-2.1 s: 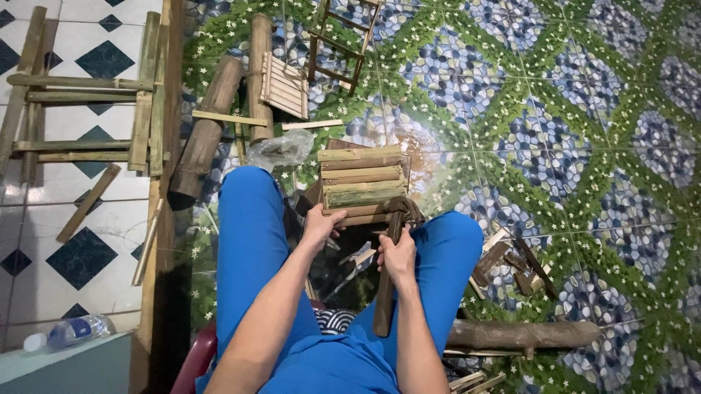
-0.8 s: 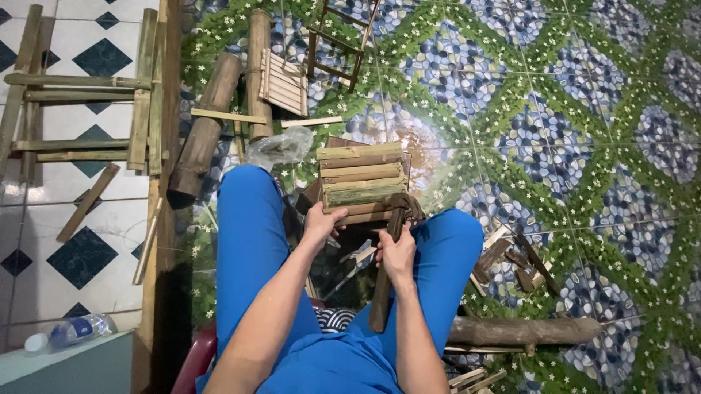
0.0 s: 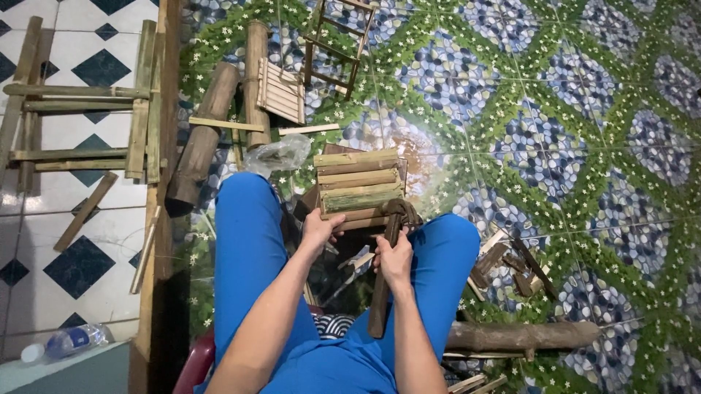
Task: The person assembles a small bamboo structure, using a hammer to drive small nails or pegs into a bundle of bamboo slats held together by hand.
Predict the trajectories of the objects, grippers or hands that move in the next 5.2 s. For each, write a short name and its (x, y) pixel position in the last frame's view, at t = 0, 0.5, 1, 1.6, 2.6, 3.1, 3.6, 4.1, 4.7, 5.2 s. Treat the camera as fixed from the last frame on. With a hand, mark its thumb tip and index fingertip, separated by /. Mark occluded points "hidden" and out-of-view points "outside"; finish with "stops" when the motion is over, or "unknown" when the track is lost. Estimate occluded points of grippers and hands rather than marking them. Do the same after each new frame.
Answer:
claw hammer with dark wooden handle: (387, 264) (387, 263) (387, 264) (387, 264) (393, 259) (393, 260) (394, 261) (471, 220) (409, 261) (397, 265)
small green and tan bamboo slat structure: (359, 189) (359, 189) (359, 190) (359, 189) (349, 189) (348, 189) (349, 189) (350, 189) (342, 195) (342, 194)
left hand: (346, 216)/(333, 216) (345, 216)/(332, 216) (346, 216)/(333, 216) (347, 217)/(330, 216) (328, 206)/(316, 204) (335, 210)/(318, 203) (335, 210)/(319, 204) (334, 198)/(314, 197) (324, 204)/(308, 204) (325, 205)/(307, 203)
right hand: (380, 237)/(381, 242) (382, 237)/(383, 239) (384, 238)/(393, 230) (383, 237)/(383, 239) (392, 234)/(393, 239) (390, 233)/(390, 239) (391, 233)/(392, 235) (472, 194)/(476, 198) (401, 233)/(403, 238) (390, 239)/(391, 239)

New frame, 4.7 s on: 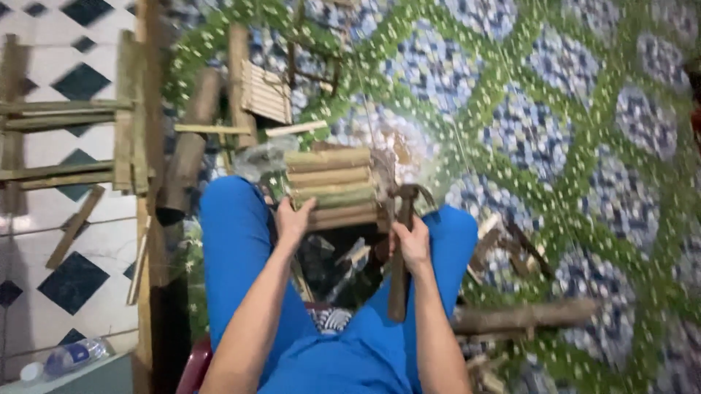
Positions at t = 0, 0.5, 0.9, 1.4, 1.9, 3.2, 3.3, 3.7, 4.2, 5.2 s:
claw hammer with dark wooden handle: (402, 250) (390, 254) (390, 247) (389, 252) (385, 264) (379, 265) (381, 265) (382, 264) (387, 259) (390, 251)
right hand: (393, 223)/(394, 227) (382, 229)/(383, 229) (383, 221)/(384, 220) (379, 226)/(380, 224) (372, 235)/(375, 232) (368, 239)/(376, 227) (371, 239)/(378, 227) (376, 236)/(379, 233) (381, 233)/(380, 233) (385, 230)/(387, 227)

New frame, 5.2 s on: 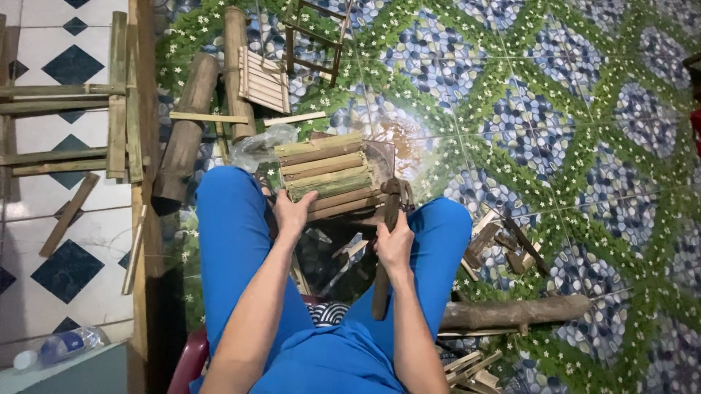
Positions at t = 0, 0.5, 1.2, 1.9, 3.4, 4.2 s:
claw hammer with dark wooden handle: (387, 246) (385, 246) (375, 256) stops
right hand: (381, 225)/(383, 222) (380, 221)/(380, 222) (362, 230)/(365, 234) stops

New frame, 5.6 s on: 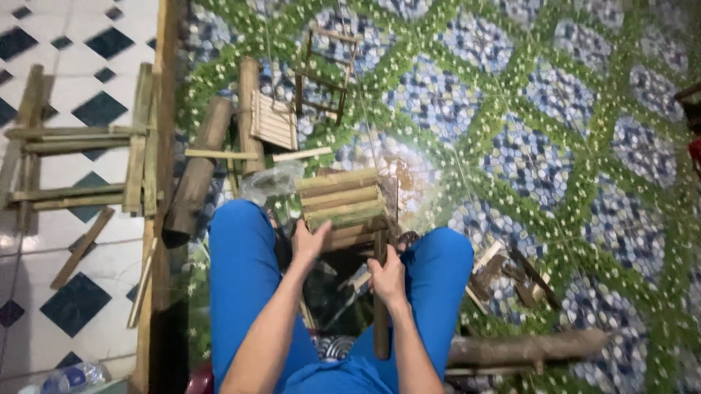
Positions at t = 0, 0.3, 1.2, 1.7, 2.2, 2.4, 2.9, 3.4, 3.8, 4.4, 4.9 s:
claw hammer with dark wooden handle: (381, 286) (384, 282) (382, 280) (382, 280) (381, 278) (378, 280) (366, 277) stops
small green and tan bamboo slat structure: (343, 209) (344, 208) (345, 208) (347, 208) (363, 216) (365, 222) (366, 218) (360, 214) stops
left hand: (327, 222)/(310, 222) (314, 222)/(313, 228) (319, 228)/(313, 226) (326, 222)/(315, 214) (342, 230)/(334, 218) (342, 235)/(333, 235) (338, 228)/(329, 216) (335, 225)/(325, 217) (336, 226)/(324, 222) (327, 240)/(330, 236) (330, 238)/(334, 236)
right hand: (372, 260)/(371, 255) (374, 259)/(375, 255) (373, 259)/(375, 254) (373, 258)/(375, 254) (373, 256)/(374, 249) (370, 257)/(371, 249) (357, 257)/(359, 239) (353, 253)/(361, 237) (356, 253)/(360, 240) (355, 252)/(357, 246) (356, 253)/(358, 246)

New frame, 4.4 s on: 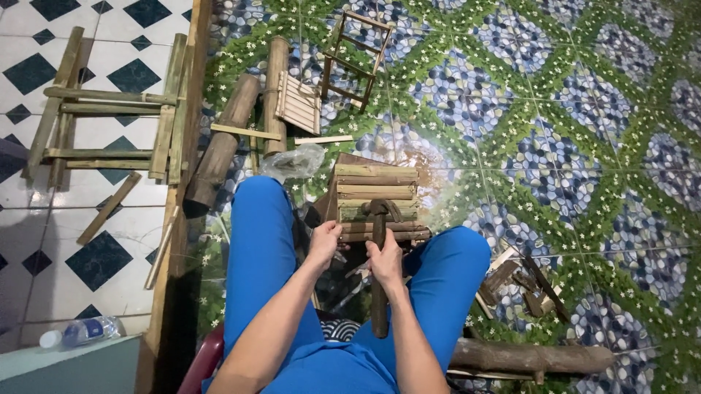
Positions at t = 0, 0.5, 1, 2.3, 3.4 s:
claw hammer with dark wooden handle: (379, 266) (380, 265) (380, 263) (372, 252) (383, 267)
left hand: (343, 227)/(345, 224) (346, 226)/(350, 224) (341, 210)/(341, 213) (343, 211)/(343, 215) (351, 208)/(336, 202)
right hand: (371, 241)/(373, 235) (371, 242)/(373, 236) (372, 241)/(375, 234) (365, 230)/(377, 217) (376, 246)/(380, 238)

